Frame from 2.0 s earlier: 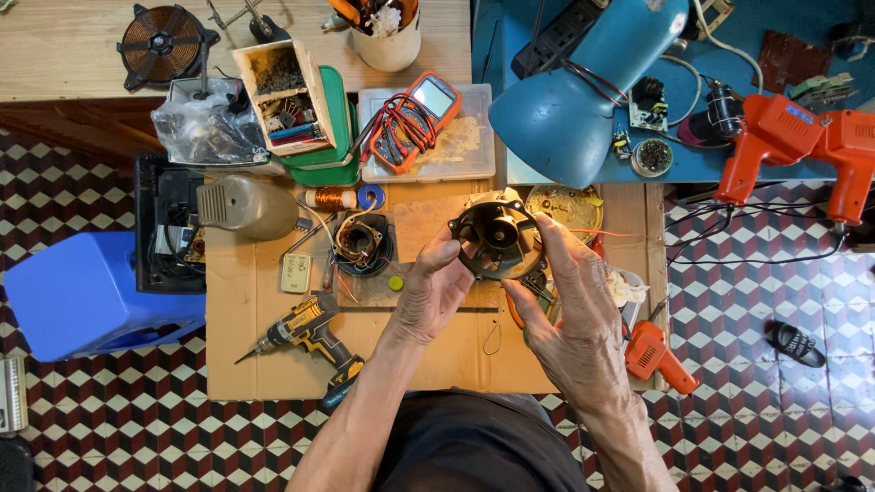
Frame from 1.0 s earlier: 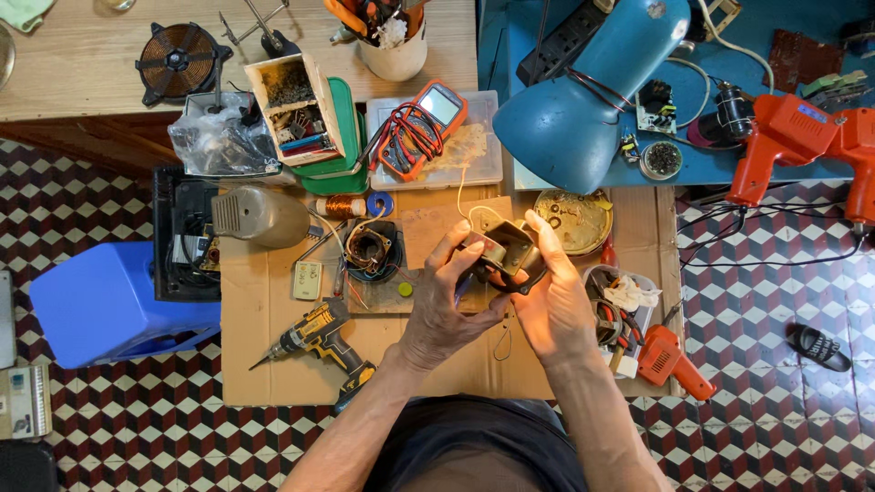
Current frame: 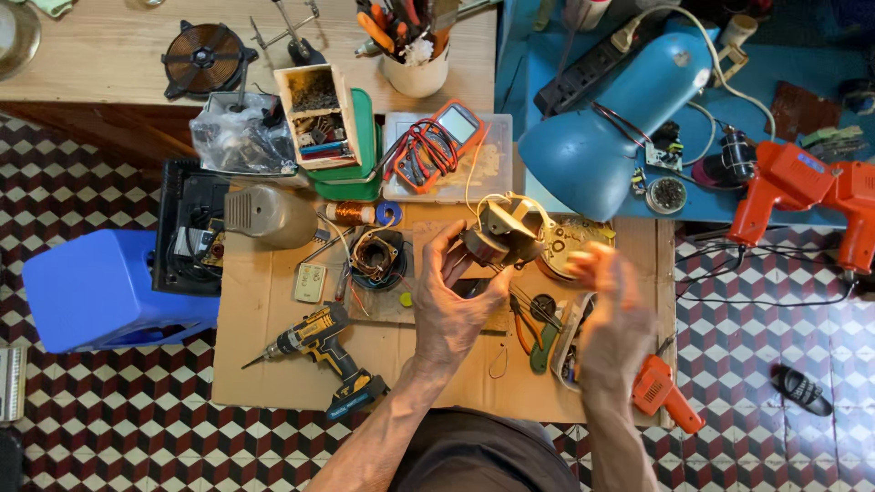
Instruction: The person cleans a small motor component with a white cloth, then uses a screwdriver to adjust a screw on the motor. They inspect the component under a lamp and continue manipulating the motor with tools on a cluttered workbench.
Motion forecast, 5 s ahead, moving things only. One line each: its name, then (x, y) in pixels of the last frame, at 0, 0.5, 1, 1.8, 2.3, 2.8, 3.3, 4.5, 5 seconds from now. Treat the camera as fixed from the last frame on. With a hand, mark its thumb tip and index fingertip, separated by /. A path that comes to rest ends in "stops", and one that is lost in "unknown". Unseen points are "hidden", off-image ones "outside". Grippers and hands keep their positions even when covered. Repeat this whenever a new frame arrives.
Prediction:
metal motor housing with wires: (507, 231) (502, 209) (508, 164) (506, 161) (499, 160) (498, 161) (492, 163) (477, 132) (473, 146)
blue desk lamp: (602, 137) (612, 99) (623, 76) (622, 63) (625, 61) (625, 58) (630, 59) (614, 55) (614, 53)
left hand: (510, 274)/(463, 223) (509, 258)/(452, 205) (522, 219)/(450, 158) (512, 217)/(444, 158) (506, 215)/(437, 156) (508, 216)/(438, 156) (501, 215)/(435, 159) (466, 184)/(446, 158) (488, 194)/(434, 159)
right hand: (616, 260)/(592, 247) (641, 40)/(672, 37) outside/(683, 12) outside outside outside outside outside outside

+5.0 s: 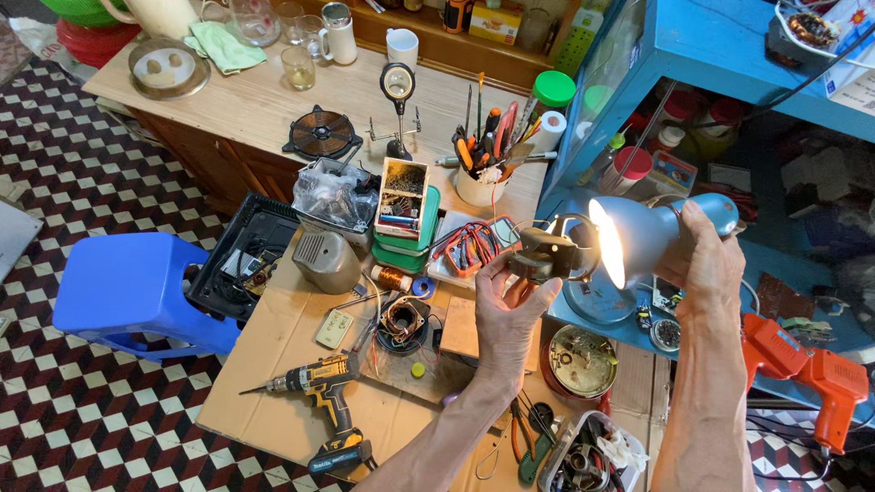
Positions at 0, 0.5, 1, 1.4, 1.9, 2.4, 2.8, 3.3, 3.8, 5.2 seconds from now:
metal motor housing with wires: (552, 251) (557, 252) (556, 250) (553, 246) (394, 260) (392, 306) (450, 319) (463, 327) (483, 308) (475, 311)
blue desk lamp: (654, 232) (658, 237) (656, 232) (653, 230) (622, 234) (604, 257) (586, 255) stops
left hand: (556, 285)/(516, 253) (561, 288)/(515, 250) (562, 290)/(516, 246) (562, 285)/(515, 240) (380, 281)/(373, 272) (377, 316)/(380, 312) (431, 321)/(434, 318) (441, 326)/(446, 326) (475, 303)/(469, 303) (476, 388)/(452, 370)
right hand: (691, 207)/(688, 209) (697, 210)/(688, 216) (696, 206)/(680, 212) (690, 200)/(682, 205) (638, 211)/(666, 213) (635, 233)/(664, 227) (744, 419)/(730, 415) outside (624, 468)/(630, 464) (579, 459)/(600, 446)

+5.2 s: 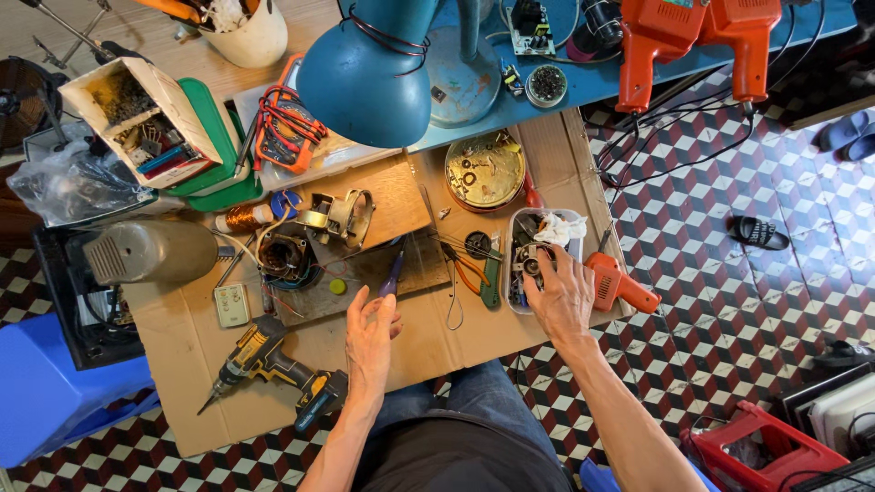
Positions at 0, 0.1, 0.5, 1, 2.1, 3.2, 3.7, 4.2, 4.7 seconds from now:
motor rotor with long shaft: hidden hidden hidden hidden hidden (530, 269) (502, 241) (511, 238) (535, 243)
white cloth: (561, 230) (561, 230) (561, 230) (561, 230) (560, 239) (570, 252) (538, 273) (531, 276) (554, 293)
round metal motor end cover: (536, 264) (532, 260) (436, 265) (424, 253) stops
left hand: (388, 300)/(363, 288) (375, 303)/(354, 293) (338, 334)/(326, 328) (406, 318)/(400, 303) (554, 296)/(524, 284) (515, 273)/(531, 269) (487, 241)/(508, 235) (503, 241)/(513, 235) (525, 255)/(535, 231)
right hand: (528, 275)/(541, 250) (520, 273)/(539, 247) (425, 274)/(438, 250) (546, 282)/(551, 276) (561, 249)/(557, 242) (587, 243)/(576, 234) (564, 268)/(555, 259) (560, 258)/(541, 245) (567, 269)/(541, 263)

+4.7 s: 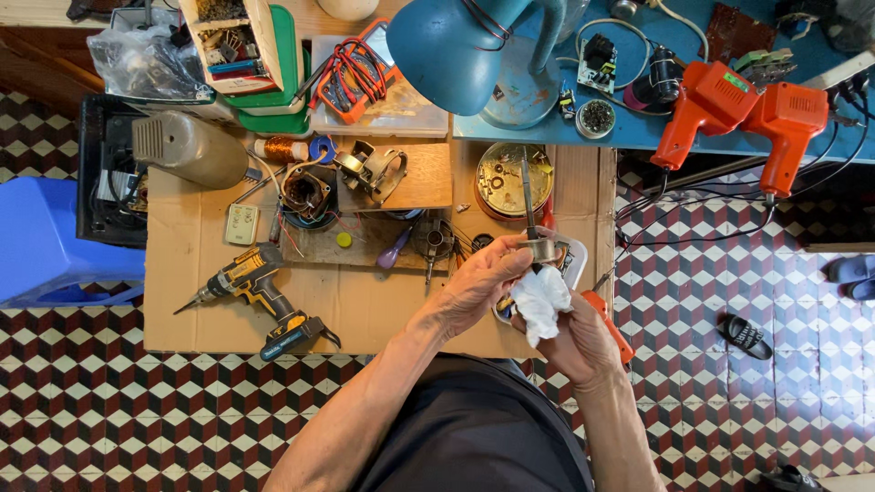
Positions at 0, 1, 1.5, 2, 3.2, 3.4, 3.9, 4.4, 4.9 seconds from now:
motor rotor with long shaft: (537, 251) (526, 244) (516, 251) (461, 257) (420, 246) (420, 241) (435, 240) (473, 255) (435, 232)
white cloth: (540, 301) (535, 304) (540, 317) (463, 309) (463, 194) stops
left hand: (524, 253)/(541, 240) (522, 257)/(544, 240) (500, 260)/(517, 242) (453, 266)/(467, 244) (421, 238)/(427, 238) (420, 237)/(427, 236) (408, 231)/(439, 240) (385, 214)/(345, 168) (355, 185)/(368, 172)
right hand: (559, 286)/(537, 274) (536, 282)/(520, 285) (544, 275)/(524, 274) (489, 284)/(482, 292) (466, 246)/(463, 239) (454, 246)/(450, 243) (428, 260)/(438, 233) (476, 254)/(466, 248) (421, 244)/(443, 220)

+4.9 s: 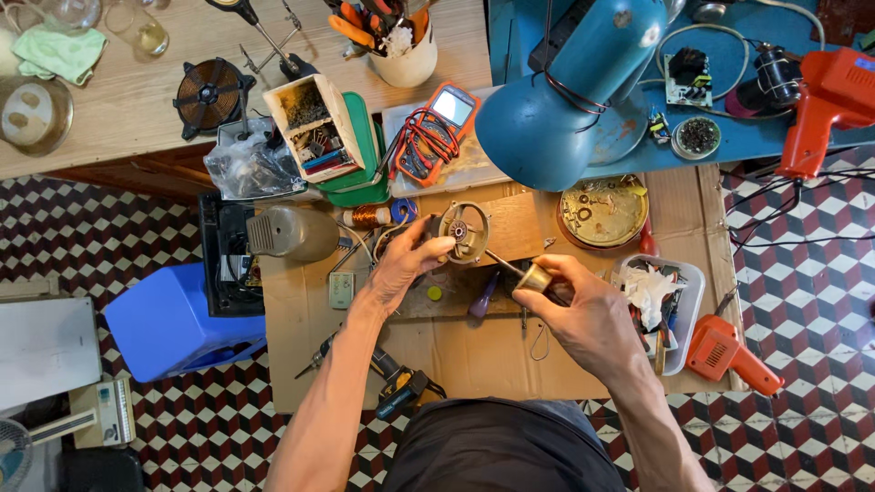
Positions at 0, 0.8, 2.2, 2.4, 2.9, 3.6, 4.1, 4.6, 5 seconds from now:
metal motor housing with wires: (455, 232) (450, 249) (459, 245) (458, 249) (459, 255) (455, 252) (464, 250) stops
motor rotor with long shaft: (535, 280) (501, 267) (488, 253) (492, 249) (492, 253) (491, 252) (497, 250) stops
left hand: (446, 241)/(450, 218) (459, 275)/(437, 223) (473, 265)/(443, 222) (473, 264)/(437, 224) (476, 272)/(443, 233) (476, 270)/(438, 229) (483, 267)/(444, 227) stops
right hand: (523, 296)/(540, 264) (493, 283)/(505, 247) (507, 273)/(520, 241) (562, 257)/(559, 246) (566, 258)/(561, 251) (571, 257)/(565, 252) (578, 253)/(573, 251) stops

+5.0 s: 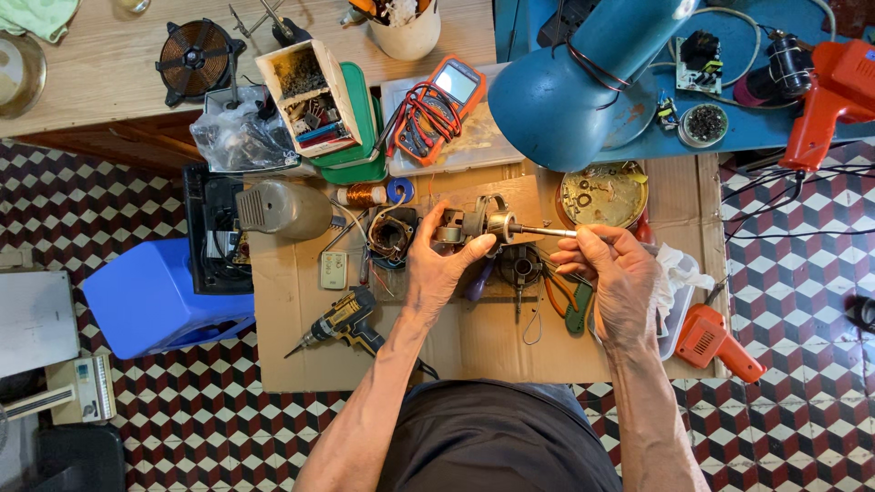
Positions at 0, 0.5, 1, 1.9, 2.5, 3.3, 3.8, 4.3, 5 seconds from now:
motor rotor with long shaft: (503, 227) (503, 225) (504, 223) (504, 221) (504, 221) (509, 220) (561, 224) (647, 326) (639, 356)
left hand: (488, 243)/(446, 202) (490, 241)/(445, 199) (491, 240)/(446, 196) (491, 237)/(446, 195) (495, 238)/(446, 192) (500, 233)/(447, 192) (490, 226)/(442, 190) (482, 227)/(436, 182) (479, 229)/(437, 186)
right hand: (588, 235)/(582, 230) (591, 235)/(584, 229) (593, 233)/(586, 227) (594, 231)/(586, 226) (594, 233)/(585, 229) (555, 224)/(542, 221) (611, 224)/(603, 229) (678, 284)/(654, 294) (642, 326)/(629, 315)

